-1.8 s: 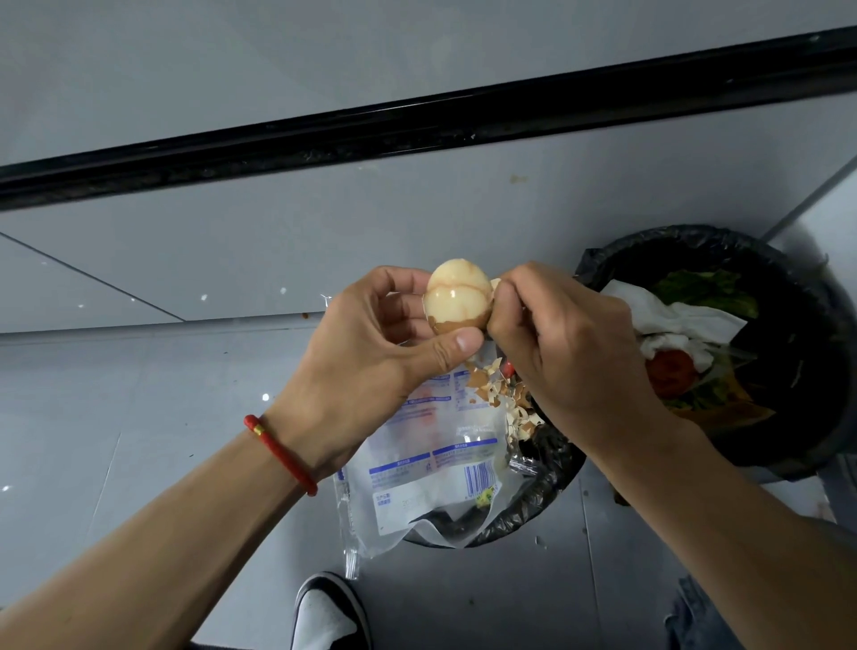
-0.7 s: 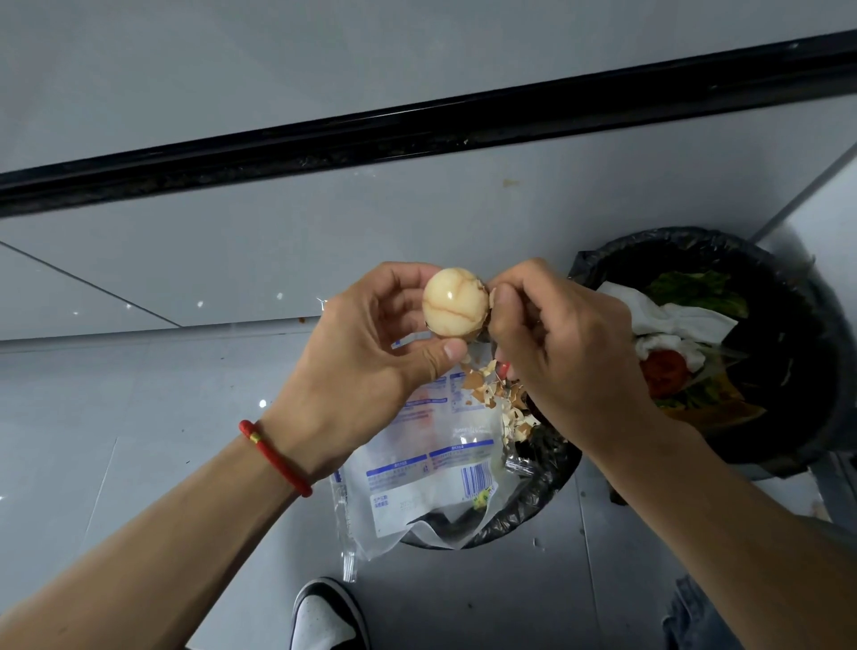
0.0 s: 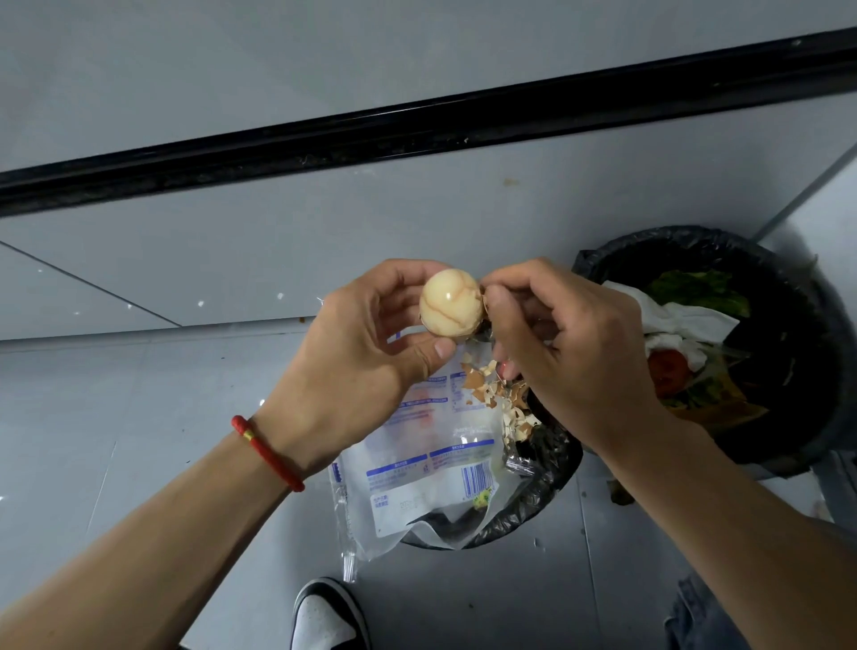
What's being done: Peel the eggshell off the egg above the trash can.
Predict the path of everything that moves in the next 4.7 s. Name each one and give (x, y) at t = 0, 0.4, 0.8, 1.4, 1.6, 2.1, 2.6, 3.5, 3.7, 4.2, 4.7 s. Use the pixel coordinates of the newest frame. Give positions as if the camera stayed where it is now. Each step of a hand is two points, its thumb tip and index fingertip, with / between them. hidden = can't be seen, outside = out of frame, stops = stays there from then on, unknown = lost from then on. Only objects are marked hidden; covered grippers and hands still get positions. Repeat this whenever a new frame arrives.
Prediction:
boiled egg: (451, 303) (452, 302) (453, 305) (453, 310) (452, 308) (455, 309) (444, 278) (451, 296) (447, 296) (440, 282) (440, 290)
left hand: (448, 350)/(450, 288) (446, 346)/(451, 285) (447, 350)/(452, 287) (445, 350)/(452, 290) (440, 349)/(451, 289) (475, 354)/(466, 299) (440, 313)/(460, 280) (433, 338)/(468, 299) (431, 324)/(462, 292) (441, 323)/(431, 270) (448, 336)/(428, 279)
right hand: (499, 283)/(489, 290) (491, 283)/(488, 286) (503, 283)/(493, 293) (499, 299)/(485, 294) (503, 292)/(483, 295) (505, 288)/(496, 307) (532, 269)/(525, 294) (510, 316)/(505, 338) (500, 331)/(481, 334) (522, 328)/(495, 346) (456, 336)/(470, 344)

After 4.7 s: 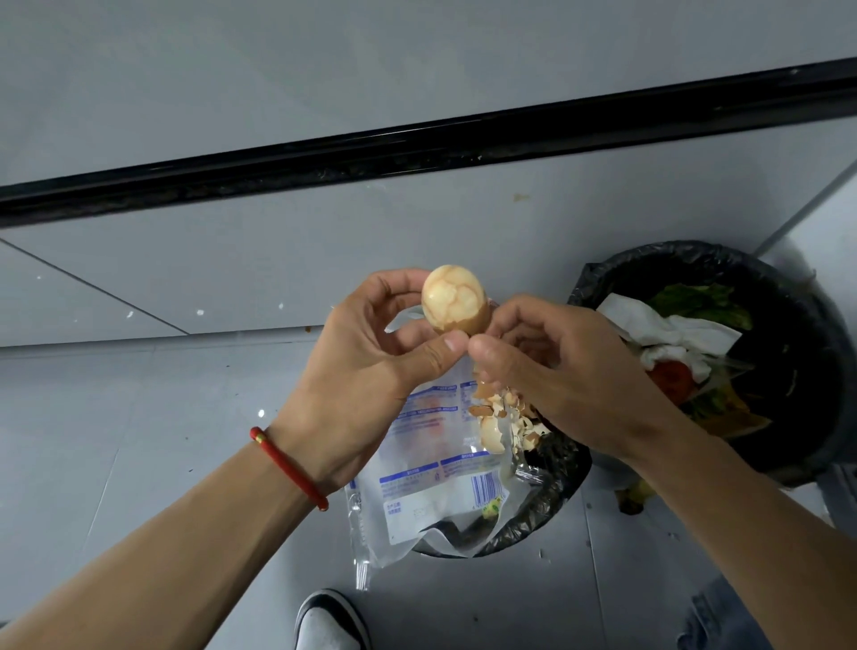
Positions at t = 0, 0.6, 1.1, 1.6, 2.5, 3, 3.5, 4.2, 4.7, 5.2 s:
boiled egg: (454, 300) (458, 317) (462, 338) (466, 334) (465, 331) (452, 332) (450, 341) (447, 328) (458, 341) (454, 340)
left hand: (462, 345)/(441, 290) (475, 326)/(447, 303) (480, 376)/(454, 315) (495, 357)/(457, 316) (479, 355)/(457, 311) (475, 348)/(451, 309) (475, 364)/(454, 322) (456, 351)/(455, 308) (475, 362)/(465, 320) (475, 371)/(461, 313)
right hand: (470, 344)/(482, 353) (482, 340)/(484, 320) (497, 322)/(485, 295) (509, 308)/(488, 296) (519, 301)/(502, 305) (499, 318)/(501, 318) (496, 326)/(499, 340) (488, 324)/(486, 293) (506, 313)/(499, 317) (495, 318)/(481, 313)

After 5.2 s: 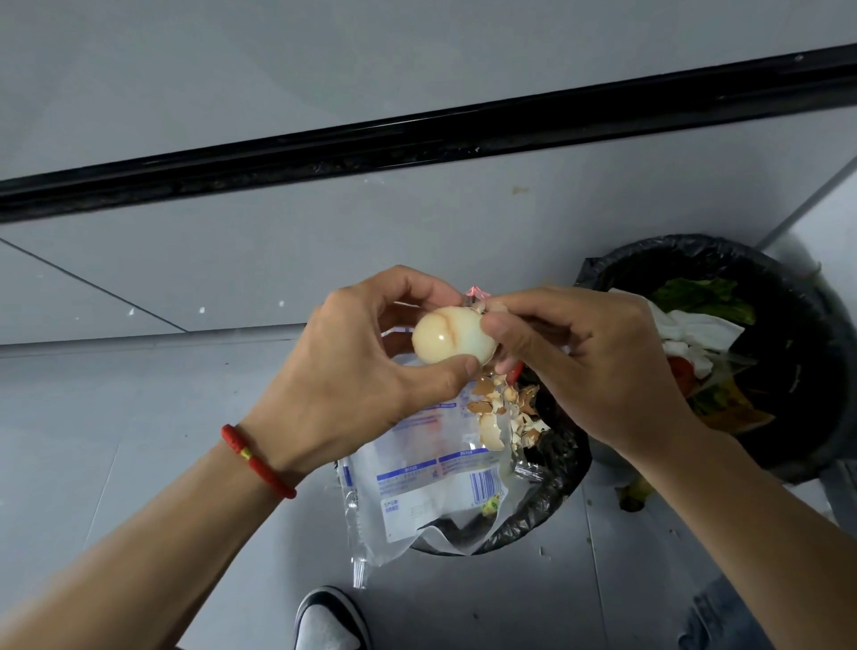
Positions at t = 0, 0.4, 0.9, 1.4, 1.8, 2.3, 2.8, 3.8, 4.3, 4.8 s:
boiled egg: (453, 335) (453, 339) (460, 339) (451, 307) (432, 288) (451, 313) (457, 317) (422, 266) (447, 283) (442, 287)
left hand: (474, 367)/(459, 308) (474, 370)/(463, 311) (473, 371)/(462, 310) (464, 338)/(445, 288) (420, 284)/(433, 279) (471, 343)/(456, 268) (481, 344)/(465, 261) (408, 238)/(453, 274) (422, 252)/(488, 284) (417, 260)/(478, 292)
right hand: (495, 313)/(480, 308) (496, 308)/(490, 312) (505, 302)/(497, 306) (514, 287)/(503, 300) (532, 277)/(524, 296) (502, 310)/(500, 317) (510, 299)/(487, 312) (507, 304)/(535, 363) (491, 305)/(502, 287) (483, 297)/(490, 289)

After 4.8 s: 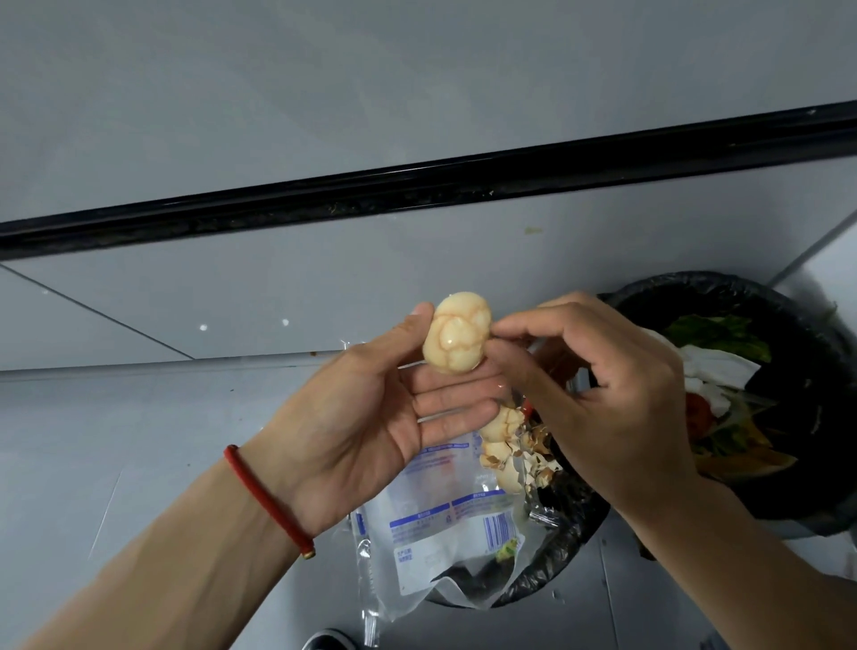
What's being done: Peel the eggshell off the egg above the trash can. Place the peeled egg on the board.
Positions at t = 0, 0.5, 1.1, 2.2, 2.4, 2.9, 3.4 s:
boiled egg: (457, 332) (429, 310) (394, 349) hidden hidden hidden outside
left hand: (432, 305)/(494, 338) (397, 286)/(452, 324) (380, 340)/(390, 341) unknown
right hand: (499, 342)/(505, 333) (529, 357)/(529, 358) (488, 478)/(501, 454) unknown

